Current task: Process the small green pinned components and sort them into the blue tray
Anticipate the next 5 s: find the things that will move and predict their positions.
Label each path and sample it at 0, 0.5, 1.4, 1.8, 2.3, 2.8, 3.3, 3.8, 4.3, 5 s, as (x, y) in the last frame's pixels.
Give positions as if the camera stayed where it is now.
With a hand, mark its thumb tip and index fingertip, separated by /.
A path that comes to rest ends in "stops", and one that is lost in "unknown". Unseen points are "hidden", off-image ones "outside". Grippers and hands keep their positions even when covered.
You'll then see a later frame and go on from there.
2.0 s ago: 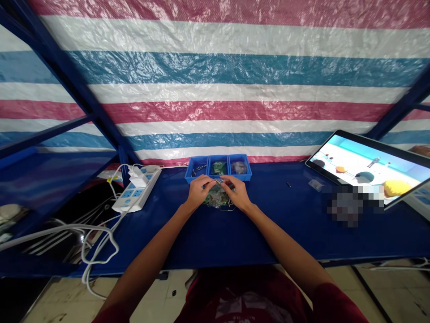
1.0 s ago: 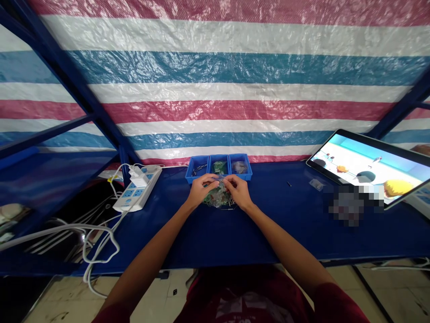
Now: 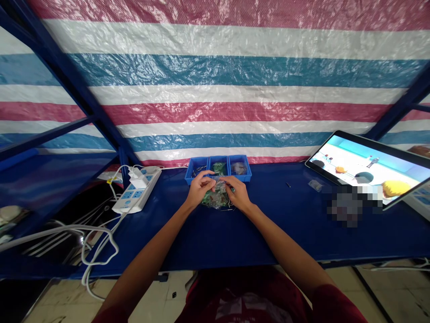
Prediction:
small clear plastic bag: (219, 183) (220, 186) (241, 170) (239, 168) (237, 168) hidden hidden hidden hidden hidden
thin metal pin: hidden hidden hidden hidden (224, 201) (219, 180) stops
left hand: (217, 181)/(216, 175) (221, 188)/(220, 185) (208, 174)/(210, 177) (227, 211)/(223, 209) (226, 203)/(225, 206) (214, 182)/(216, 182) stops
right hand: (225, 184)/(217, 180) (221, 185)/(220, 184) (237, 171)/(239, 164) (237, 175)/(234, 175) (241, 173)/(238, 170) (224, 183)/(221, 182) (223, 183)/(222, 185) (223, 182)/(222, 182) (224, 182)/(222, 186) (224, 182)/(222, 186)

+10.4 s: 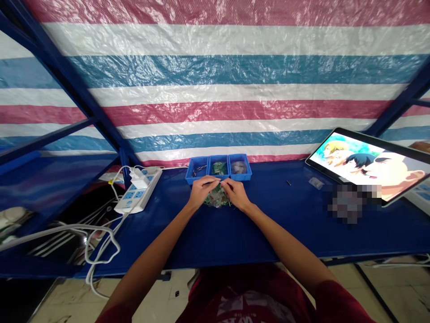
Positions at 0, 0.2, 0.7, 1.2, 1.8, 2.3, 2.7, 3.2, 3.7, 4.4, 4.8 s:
thin metal pin: (220, 182) (220, 179) (218, 184) (221, 180) (222, 180) (220, 184) (220, 182) (203, 173) hidden hidden hidden
small clear plastic bag: hidden hidden hidden hidden hidden hidden hidden hidden (216, 195) (218, 185) (219, 177)
left hand: (219, 181)/(220, 182) (215, 179)/(218, 179) (216, 181)/(218, 179) (218, 180)/(217, 180) (217, 183)/(220, 181) (217, 186)/(221, 178) (217, 184)/(218, 182) (205, 175)/(205, 175) (214, 192)/(212, 192) (215, 182)/(215, 181) (216, 181)/(215, 176)
right hand: (222, 182)/(222, 190) (225, 179)/(223, 185) (221, 185)/(220, 188) (225, 180)/(223, 189) (228, 178)/(224, 182) (222, 185)/(220, 183) (224, 181)/(223, 185) (227, 180)/(223, 180) (220, 188)/(217, 187) (221, 184)/(220, 186) (228, 180)/(222, 171)

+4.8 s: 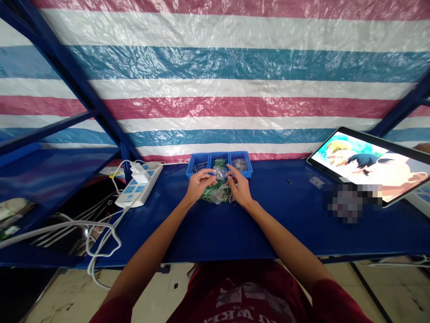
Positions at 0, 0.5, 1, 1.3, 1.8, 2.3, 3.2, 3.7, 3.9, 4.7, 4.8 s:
small clear plastic bag: (220, 174) (219, 177) (221, 180) (219, 179) (220, 176) (221, 178) (223, 178) (220, 181) (219, 177) (234, 164) (239, 164)
left hand: (217, 177)/(216, 173) (214, 176)/(215, 174) (220, 182)/(219, 183) (217, 178)/(218, 170) (218, 179)/(217, 171) (217, 177)/(217, 178) (219, 186)/(221, 183) (218, 180)/(216, 188) (213, 174)/(216, 179) (216, 179)/(214, 187) (213, 177)/(211, 185)
right hand: (228, 177)/(223, 168) (226, 181)/(219, 175) (226, 178)/(221, 177) (225, 180)/(219, 177) (229, 176)/(221, 171) (228, 176)/(221, 171) (225, 177)/(227, 175) (223, 183)/(218, 181) (223, 179)/(222, 181) (234, 168)/(234, 172) (236, 168)/(235, 172)

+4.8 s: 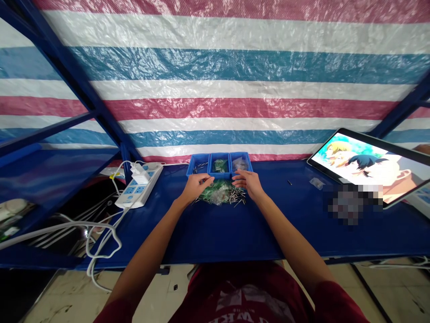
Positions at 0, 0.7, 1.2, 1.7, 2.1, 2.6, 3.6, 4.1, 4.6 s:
thin metal pin: hidden (201, 197) (206, 190) (220, 181) (220, 184) (221, 180) (220, 180) (220, 180) (221, 176)
left hand: (214, 178)/(211, 186) (196, 201)/(197, 203) (204, 193)/(205, 194) (219, 182)/(217, 178) (219, 183)/(217, 182) (219, 182)/(218, 182) (218, 180)/(216, 182) (217, 178)/(215, 185) (214, 175)/(215, 175)
right hand: (236, 169)/(235, 173) (231, 177)/(230, 179) (230, 179)/(228, 181) (223, 183)/(222, 182) (220, 186)/(219, 186) (225, 179)/(226, 187) (224, 179)/(224, 186) (224, 179)/(222, 182) (224, 179)/(221, 180)

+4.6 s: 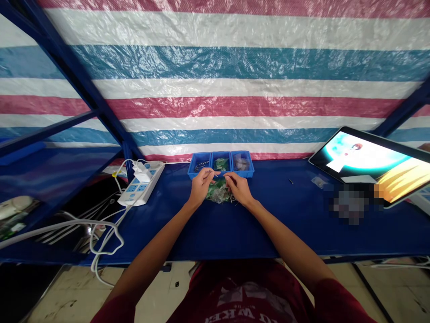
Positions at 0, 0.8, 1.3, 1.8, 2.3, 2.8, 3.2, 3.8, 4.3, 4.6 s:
left hand: (215, 174)/(217, 173) (220, 182)/(222, 175) (219, 181)/(218, 179) (217, 177)/(216, 186) (218, 178)/(218, 183) (218, 179)/(219, 178) (217, 178)/(216, 182) (217, 176)/(219, 176) stops
right hand: (225, 178)/(222, 179) (223, 182)/(222, 182) (224, 180)/(226, 187) (224, 180)/(224, 184) (224, 179)/(223, 181) (226, 177)/(226, 185) (225, 179)/(224, 182) (227, 177)/(224, 181) (222, 182)/(221, 181) (223, 181)/(222, 184)

